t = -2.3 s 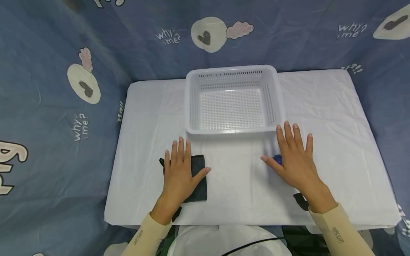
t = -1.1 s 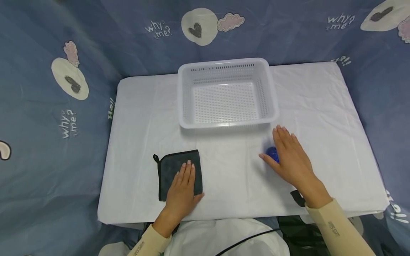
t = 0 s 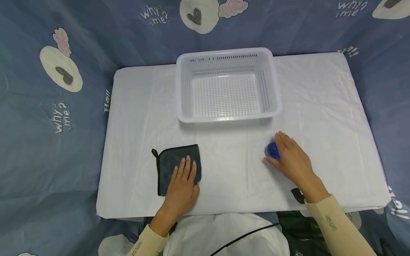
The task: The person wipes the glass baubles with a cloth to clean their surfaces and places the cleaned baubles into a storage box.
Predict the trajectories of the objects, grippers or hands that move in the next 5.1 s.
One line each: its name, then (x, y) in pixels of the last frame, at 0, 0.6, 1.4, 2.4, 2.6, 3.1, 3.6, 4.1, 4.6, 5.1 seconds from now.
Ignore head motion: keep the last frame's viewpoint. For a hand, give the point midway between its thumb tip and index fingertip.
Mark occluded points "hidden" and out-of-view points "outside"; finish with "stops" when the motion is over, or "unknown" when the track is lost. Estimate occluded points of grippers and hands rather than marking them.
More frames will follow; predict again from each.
dark gray cloth: (179, 169) (178, 167) (186, 161) (198, 163) (203, 164) (205, 165) (206, 164) (205, 163) (202, 162) (199, 163)
blue glass bauble: (274, 150) (273, 149) (273, 148) (254, 150) (244, 154) (218, 163) (217, 160) (216, 157) (211, 156) (206, 155)
left hand: (190, 172) (188, 170) (181, 160) (178, 155) (184, 155) (189, 155) (193, 155) (196, 157) (190, 151) (187, 153)
right hand: (265, 147) (265, 149) (265, 149) (244, 151) (234, 154) (210, 165) (208, 161) (209, 156) (203, 151) (202, 155)

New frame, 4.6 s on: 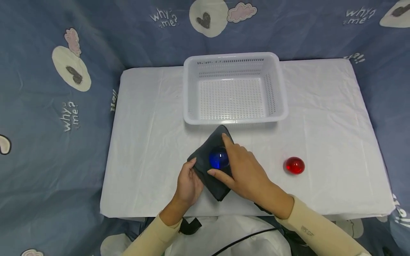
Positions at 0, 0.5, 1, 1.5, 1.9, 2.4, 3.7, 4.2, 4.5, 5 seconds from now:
blue glass bauble: (219, 158) (216, 157) (218, 158) (212, 160) (211, 163) (215, 155) (211, 161) (213, 157) (209, 161) (210, 161)
right hand: (210, 153) (210, 157) (213, 157) (205, 159) (205, 161) (211, 153) (204, 160) (209, 155) (204, 159) (203, 164)

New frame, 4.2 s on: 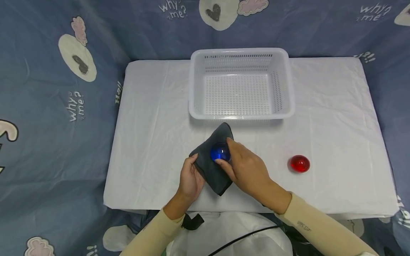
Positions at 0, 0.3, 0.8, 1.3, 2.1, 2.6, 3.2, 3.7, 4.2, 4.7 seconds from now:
blue glass bauble: (220, 153) (216, 157) (217, 157) (217, 156) (218, 153) (218, 154) (212, 154) (211, 156) (213, 162) (212, 163)
right hand: (216, 151) (211, 155) (210, 160) (212, 154) (212, 151) (210, 155) (204, 155) (205, 157) (207, 160) (205, 164)

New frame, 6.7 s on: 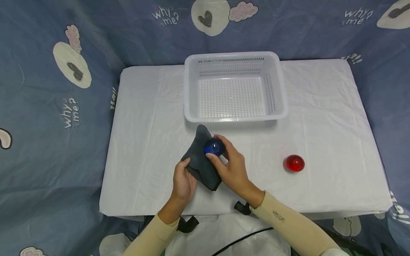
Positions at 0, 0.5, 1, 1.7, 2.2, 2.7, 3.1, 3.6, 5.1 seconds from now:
blue glass bauble: (214, 148) (214, 147) (221, 141) (234, 137) (254, 108) (248, 97) (241, 99) (238, 102) (236, 102)
left hand: (186, 152) (185, 152) (187, 154) (180, 152) (177, 152) stops
right hand: (206, 145) (206, 144) (213, 138) (230, 132) (248, 105) (240, 93) (232, 97) (229, 102) (229, 103)

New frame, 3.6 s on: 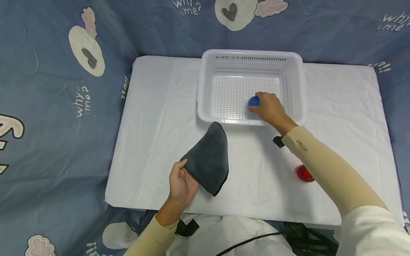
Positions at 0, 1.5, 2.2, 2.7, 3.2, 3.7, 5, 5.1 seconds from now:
dark gray cloth: (209, 159) (209, 160) (210, 159) (213, 160) (215, 161) (218, 161) (222, 162) (222, 162)
left hand: (187, 154) (187, 153) (188, 152) (190, 153) (192, 154) (195, 155) (199, 154) (199, 154)
right hand: (245, 103) (245, 104) (249, 95) (263, 109) (272, 121) (286, 134) (302, 170) (302, 170)

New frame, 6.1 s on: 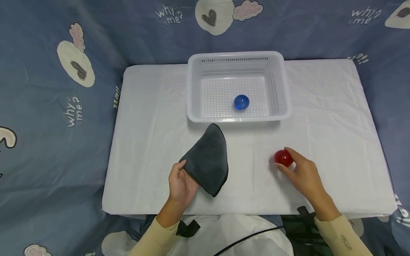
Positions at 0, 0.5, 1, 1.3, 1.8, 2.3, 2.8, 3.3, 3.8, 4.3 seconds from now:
red glass bauble: (283, 159) (266, 154) (236, 156) (222, 159) (214, 163) (215, 162) (215, 162) (211, 159) (215, 161) (211, 159)
right hand: (274, 157) (257, 153) (226, 156) (214, 159) (205, 164) (206, 160) (205, 159) (204, 158) (208, 158) (202, 160)

